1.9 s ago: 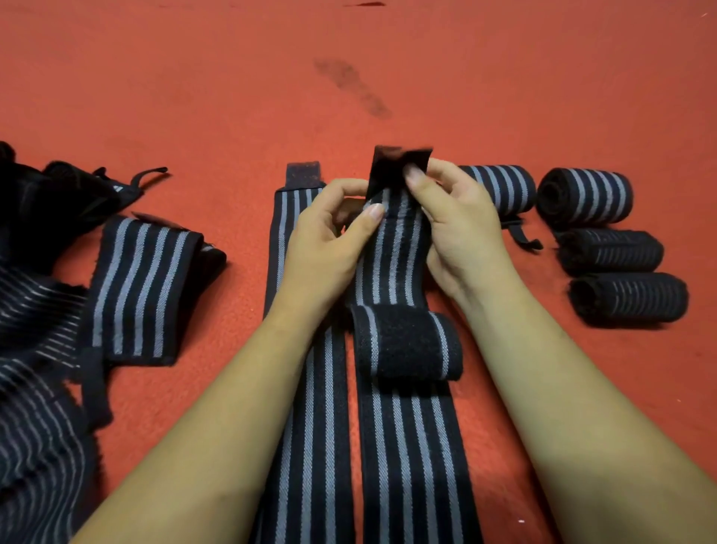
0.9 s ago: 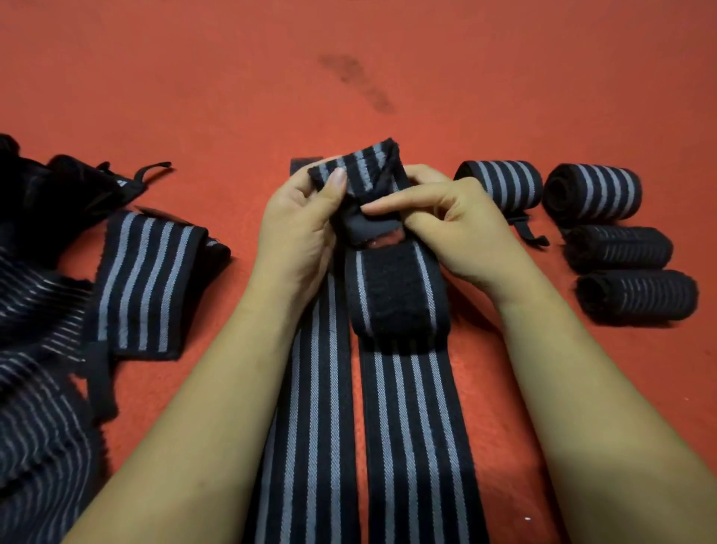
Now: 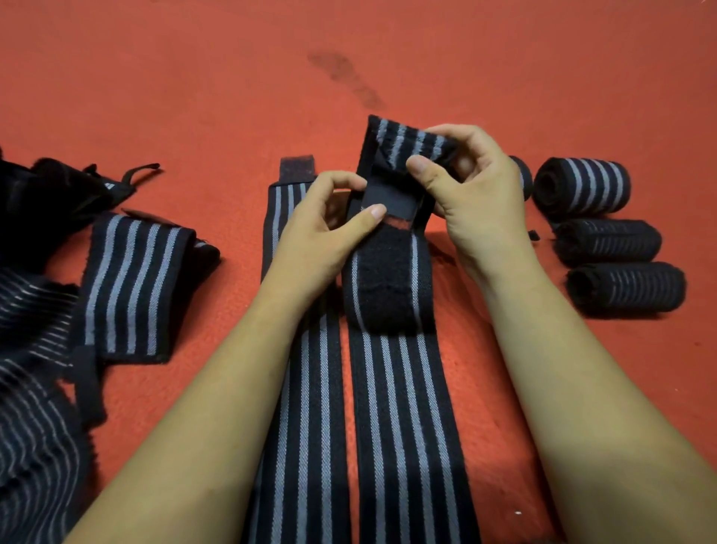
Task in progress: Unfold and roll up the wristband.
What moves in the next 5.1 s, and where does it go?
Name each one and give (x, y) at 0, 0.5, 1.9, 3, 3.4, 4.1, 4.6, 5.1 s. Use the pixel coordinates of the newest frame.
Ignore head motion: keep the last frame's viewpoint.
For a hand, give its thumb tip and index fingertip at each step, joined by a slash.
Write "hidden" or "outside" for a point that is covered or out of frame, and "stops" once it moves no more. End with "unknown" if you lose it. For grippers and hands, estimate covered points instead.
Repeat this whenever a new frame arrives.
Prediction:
black wristband with wide grey stripes: (390, 292) (386, 289) (385, 266) (381, 222) (372, 211) (377, 211) (380, 191) (397, 228)
left hand: (382, 210)/(372, 193) (380, 207)/(355, 185) (364, 160)/(380, 179) (354, 164)/(365, 164) (359, 200)/(349, 162) (357, 179)/(352, 173) (361, 222)/(353, 169) (377, 255)/(367, 216)
right hand: (408, 160)/(423, 139) (402, 166)/(413, 139) (392, 224)/(387, 175) (385, 221)/(386, 159) (383, 165)/(382, 149) (372, 200)/(386, 175) (393, 208)/(403, 146) (392, 245)/(401, 193)

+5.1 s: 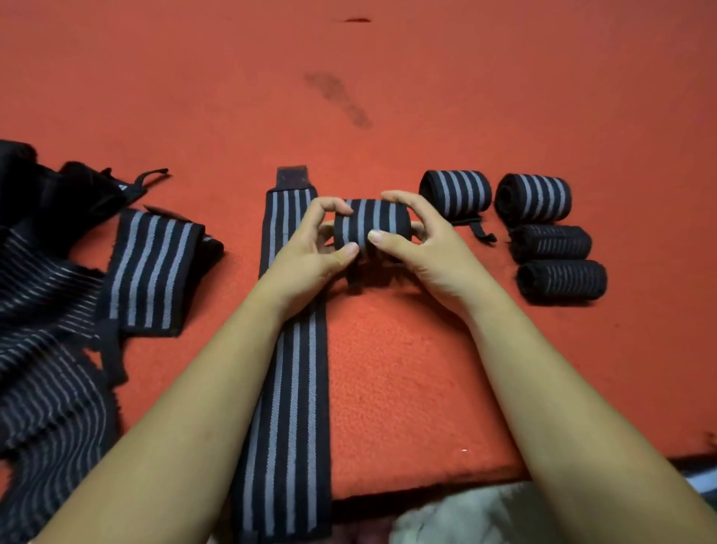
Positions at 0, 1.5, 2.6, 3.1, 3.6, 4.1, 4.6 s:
black wristband with wide grey stripes: (372, 224) (476, 238) stops
black wristband with wide grey stripes: (154, 273) (154, 273) (264, 335) (273, 309) (276, 361) (329, 353) (262, 379)
left hand: (358, 250)/(351, 216) (197, 247)/(209, 231) (197, 265)/(210, 256) (215, 301)/(238, 273) (236, 296)/(250, 269) (258, 309)/(253, 279) (170, 321)/(193, 280)
right hand: (371, 240)/(379, 198) (346, 252)/(365, 214) (244, 373)/(242, 344) (280, 269)/(325, 216) (265, 361)/(270, 292) (315, 254)/(308, 267) (396, 220)/(388, 255)

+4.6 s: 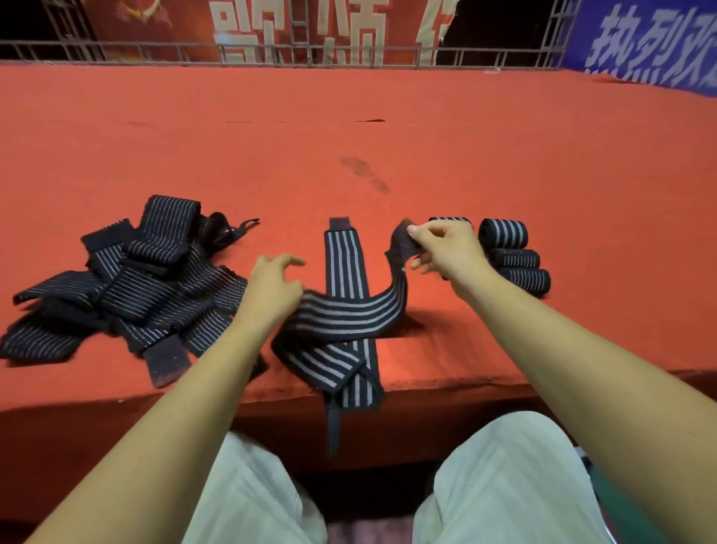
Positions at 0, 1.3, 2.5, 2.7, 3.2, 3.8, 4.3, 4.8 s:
black wristband with wide grey stripes: (346, 275) (346, 275) (346, 275) (346, 275) hidden hidden (313, 238) (335, 246)
black wristband with wide grey stripes: (342, 317) (376, 280) (360, 313) (356, 308) (352, 308) (354, 316) (349, 302) (356, 298)
left hand: (296, 283)/(305, 265) (349, 329)/(370, 294) (343, 355)/(333, 330) (347, 348)/(351, 332) (333, 313)/(327, 304) (330, 294)/(321, 291) (327, 237)/(322, 250) (341, 234)/(327, 228)
right hand: (414, 229)/(411, 245) (454, 200)/(454, 199) (392, 230)/(385, 219) (378, 220)/(375, 216) (357, 210)/(357, 206) (350, 230)/(354, 231) (346, 210)/(344, 209) (349, 235)/(350, 240)

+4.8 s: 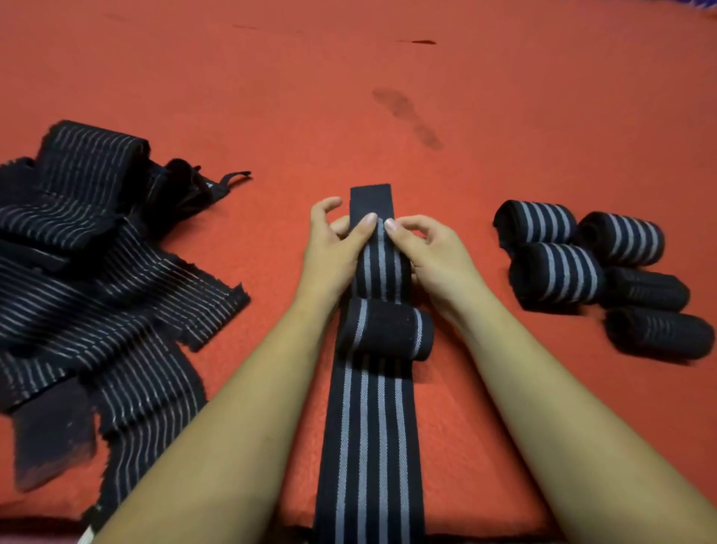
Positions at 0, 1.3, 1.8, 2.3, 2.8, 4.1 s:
black wristband with wide grey stripes: (375, 353) (429, 326) (425, 319) (425, 308) (421, 297) (435, 271)
black wristband with wide grey stripes: (383, 331) (387, 335) (388, 320) (386, 303) (385, 291) (393, 255)
left hand: (371, 220)/(349, 205) (391, 221)/(393, 188) (389, 227)/(390, 198) (397, 233)/(402, 231) (376, 213)/(391, 212) (388, 231)/(377, 191)
right hand: (385, 224)/(384, 231) (415, 209)/(409, 192) (404, 221)/(412, 199) (417, 219)/(429, 194) (408, 215)/(405, 200) (404, 226)/(420, 179)

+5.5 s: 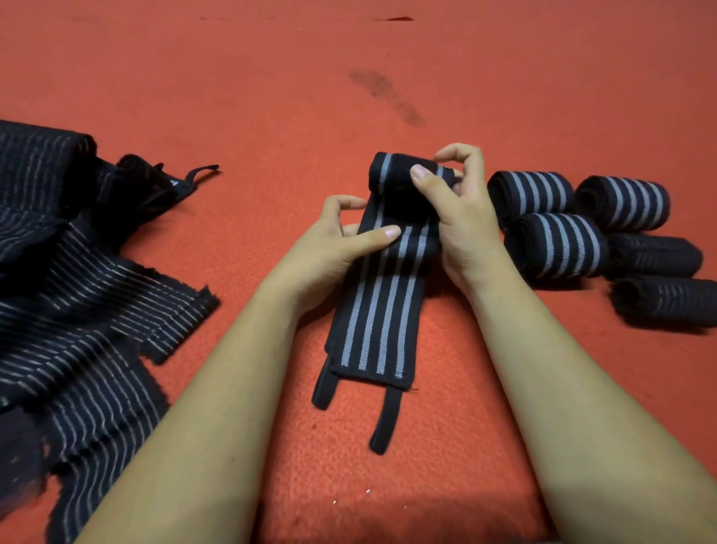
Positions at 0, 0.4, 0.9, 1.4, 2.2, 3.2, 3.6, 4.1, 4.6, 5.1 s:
black wristband with wide grey stripes: (394, 230) (404, 201) (418, 188) (390, 209) (384, 206) (628, 321) (617, 323) (604, 337) stops
black wristband with wide grey stripes: (398, 219) (407, 193) (422, 180) (393, 201) (384, 203) (628, 321) (617, 323) (604, 337) stops
black wristband with thin pinstripes: (146, 301) (146, 301) (146, 301) (146, 301) (146, 301) (146, 301) (146, 301) (146, 301) (145, 316) (145, 265)
left hand: (393, 232)/(373, 208) (387, 233)/(383, 230) (385, 228)/(360, 232) (366, 236)/(380, 215) (346, 173)/(384, 196) (576, 343)/(558, 280) (571, 330)/(530, 285) (170, 293)/(170, 290) (130, 325)/(122, 280) (116, 302)/(122, 255)
right hand: (411, 175)/(430, 163) (409, 172)/(441, 147) (422, 176)/(456, 145) (412, 166)/(417, 167) (389, 233)/(390, 182) (604, 357)/(647, 290) (605, 342)/(630, 289) (327, 321)/(336, 283) (182, 347)/(183, 303) (282, 258)/(293, 254)

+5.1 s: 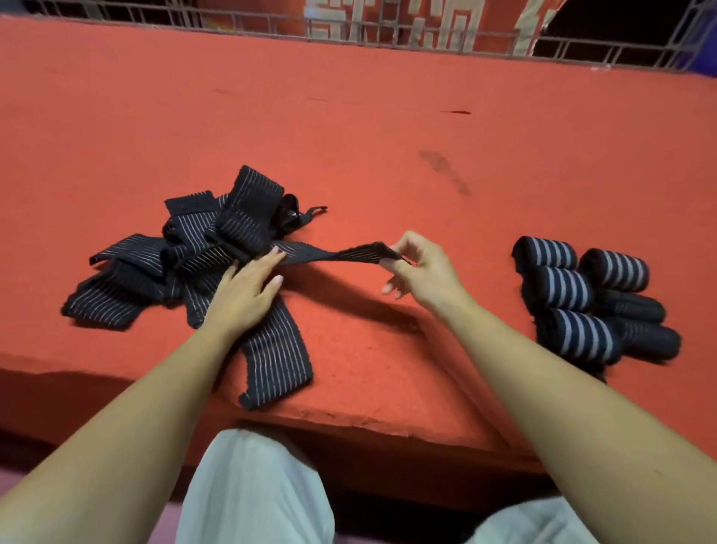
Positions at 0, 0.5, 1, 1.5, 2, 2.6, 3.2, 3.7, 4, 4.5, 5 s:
black wristband with thin pinstripes: (325, 254) (403, 321) (442, 291) (482, 310) (459, 315) (457, 326) (454, 316) stops
black wristband with thin pinstripes: (274, 353) (274, 353) (274, 353) (274, 353) (274, 353) (274, 353) (274, 353) (274, 353) (274, 353) (275, 339) (346, 305)
left hand: (277, 278)/(284, 252) (387, 265)/(389, 249) (485, 255)/(484, 244) (463, 320)/(458, 306) (462, 358)/(441, 344) (450, 347)/(429, 346) (446, 351)/(428, 353) (419, 352)/(413, 350) (293, 312)/(296, 310) (275, 299)/(284, 293) (314, 298)/(314, 282)
right hand: (386, 263)/(398, 260) (467, 288)/(483, 268) (490, 255)/(480, 258) (538, 203)/(544, 203) (475, 214)/(474, 219) (454, 256)/(458, 239) (456, 351)/(454, 323) (448, 357)/(445, 331) (330, 355)/(342, 333) (301, 358)/(309, 355) (404, 299)/(408, 304)

